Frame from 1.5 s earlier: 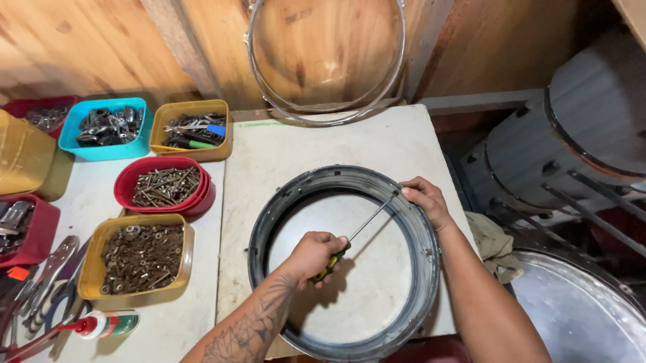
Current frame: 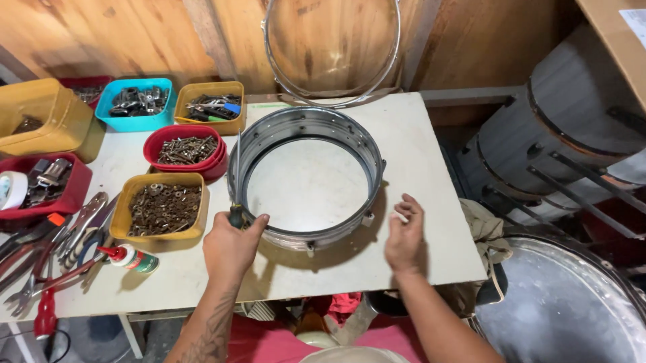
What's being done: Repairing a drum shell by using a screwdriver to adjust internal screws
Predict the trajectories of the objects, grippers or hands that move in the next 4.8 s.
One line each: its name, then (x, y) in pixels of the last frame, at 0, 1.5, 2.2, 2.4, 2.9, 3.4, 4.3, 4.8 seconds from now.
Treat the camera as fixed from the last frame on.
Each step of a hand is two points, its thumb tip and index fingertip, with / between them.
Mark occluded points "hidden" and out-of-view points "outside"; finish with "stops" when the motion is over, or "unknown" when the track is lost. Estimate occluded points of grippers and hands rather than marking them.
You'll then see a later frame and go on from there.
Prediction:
gray metal drum shell: (306, 179) (354, 195) (336, 203) (337, 207) (334, 217) (332, 214) (294, 216) (323, 216)
black and yellow screwdriver: (237, 197) (324, 213) (330, 209) (332, 201) (332, 194) (330, 195) (303, 238) (309, 211)
left hand: (266, 219)/(235, 220) (327, 234)/(316, 228) (321, 227)/(313, 224) (321, 219)/(315, 218) (327, 207)/(318, 208) (329, 207)/(317, 208) (295, 262)/(290, 248) (303, 229)/(294, 226)
right hand: (393, 219)/(401, 208) (413, 220)/(436, 201) (386, 165)/(381, 141) (377, 156)/(367, 135) (378, 160)/(377, 134) (371, 160)/(367, 144) (354, 179)/(340, 154) (374, 144)/(367, 134)

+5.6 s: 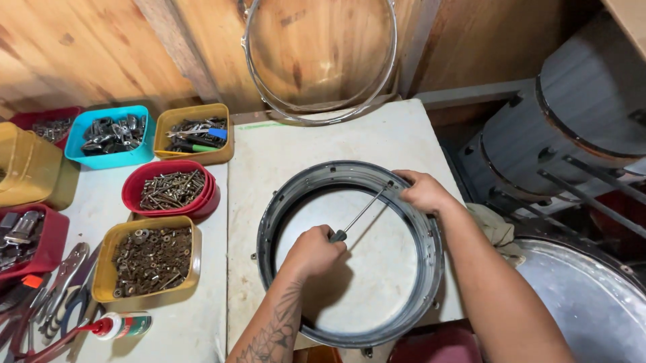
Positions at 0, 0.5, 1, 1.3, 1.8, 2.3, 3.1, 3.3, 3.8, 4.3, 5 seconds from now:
black and yellow screwdriver: (346, 230) (349, 231) (348, 230) (353, 233) stops
left hand: (343, 247)/(334, 245) (348, 252)/(339, 248) (342, 248)/(337, 247) (348, 248)/(350, 253) (346, 243)/(349, 253) (350, 238)/(356, 255) (354, 247)/(342, 259) (351, 243)/(358, 257) (355, 241)/(356, 260) (354, 248)/(354, 258) (354, 243)/(349, 253)

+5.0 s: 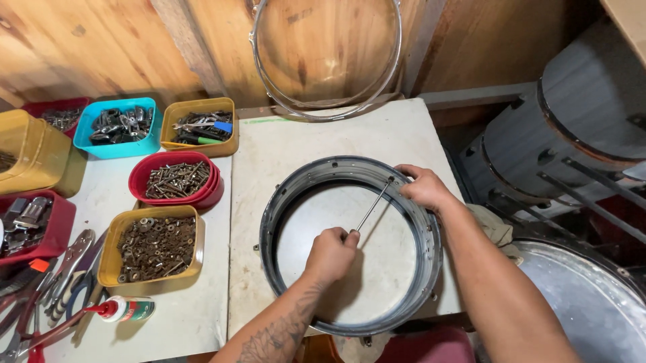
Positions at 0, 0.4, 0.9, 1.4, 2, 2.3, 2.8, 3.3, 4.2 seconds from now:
gray metal drum shell: (350, 245) (349, 245) (349, 244) (351, 243) (351, 245) (351, 245) (352, 236) (364, 242) (363, 243)
left hand: (356, 235)/(350, 245) (353, 240)/(353, 253) (355, 233)/(359, 247) (367, 239)/(366, 256) (356, 236)/(354, 245) (360, 236)/(359, 254) (345, 253)/(338, 253) (352, 237)/(344, 241) (359, 235)/(355, 239)
right hand: (401, 193)/(392, 170) (402, 192)/(394, 169) (402, 192)/(393, 169) (403, 190)/(394, 168) (403, 191)/(395, 170) (402, 179)/(410, 162) (424, 261)/(427, 229) (407, 189)/(400, 168) (404, 180)/(384, 157)

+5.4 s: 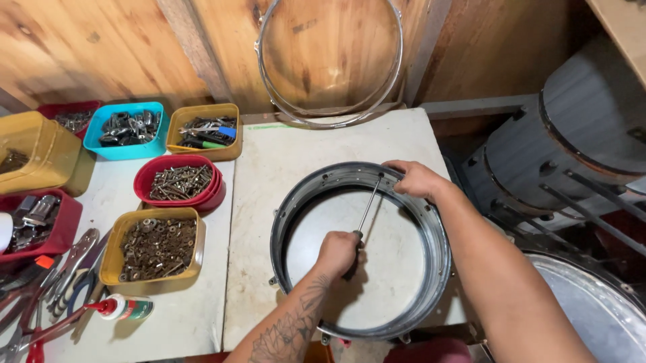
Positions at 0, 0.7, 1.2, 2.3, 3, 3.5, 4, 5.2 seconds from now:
left hand: (366, 243)/(368, 252) (355, 236)/(358, 255) (359, 235)/(367, 249) (358, 234)/(367, 249) (361, 237)/(355, 250) (359, 235)/(365, 247) (362, 241)/(352, 249) (360, 237)/(355, 250)

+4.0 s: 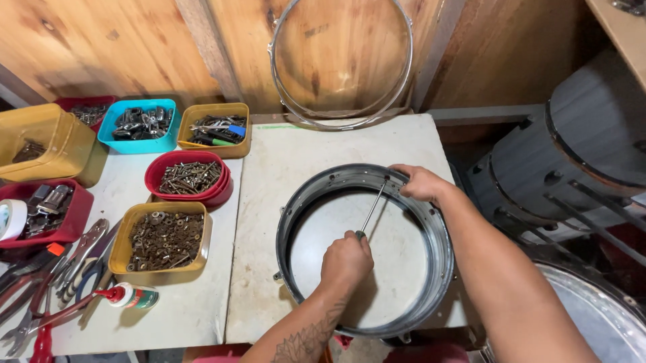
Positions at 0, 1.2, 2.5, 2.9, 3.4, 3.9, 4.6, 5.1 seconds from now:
left hand: (365, 241)/(354, 248) (363, 236)/(358, 249) (365, 229)/(358, 241) (371, 234)/(373, 249) (368, 225)/(375, 242) (366, 226)/(359, 240) (370, 226)/(372, 241) (367, 229)/(357, 240)

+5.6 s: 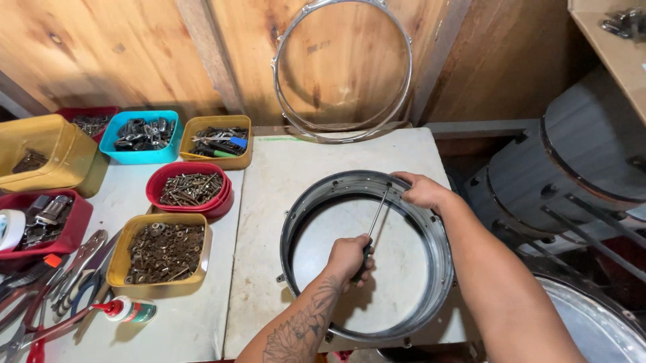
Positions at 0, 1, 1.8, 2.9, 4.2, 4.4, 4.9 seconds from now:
gray metal drum shell: (367, 256) (367, 256) (367, 256) (367, 257) (373, 291) (375, 293) (347, 240)
black and yellow screwdriver: (369, 234) (372, 235) (370, 235) (374, 237) (236, 283) (241, 286) (238, 302)
left hand: (366, 236)/(373, 253) (368, 242)/(373, 252) (373, 246)/(365, 253) (378, 243)/(379, 257) (260, 297)/(247, 281) (263, 302)/(249, 289) (252, 325)/(235, 311)
right hand: (403, 196)/(389, 176) (403, 197)/(389, 176) (406, 199)/(391, 177) (404, 200)/(390, 177) (497, 281)/(483, 250) (495, 274)/(485, 247) (403, 176)/(389, 157)

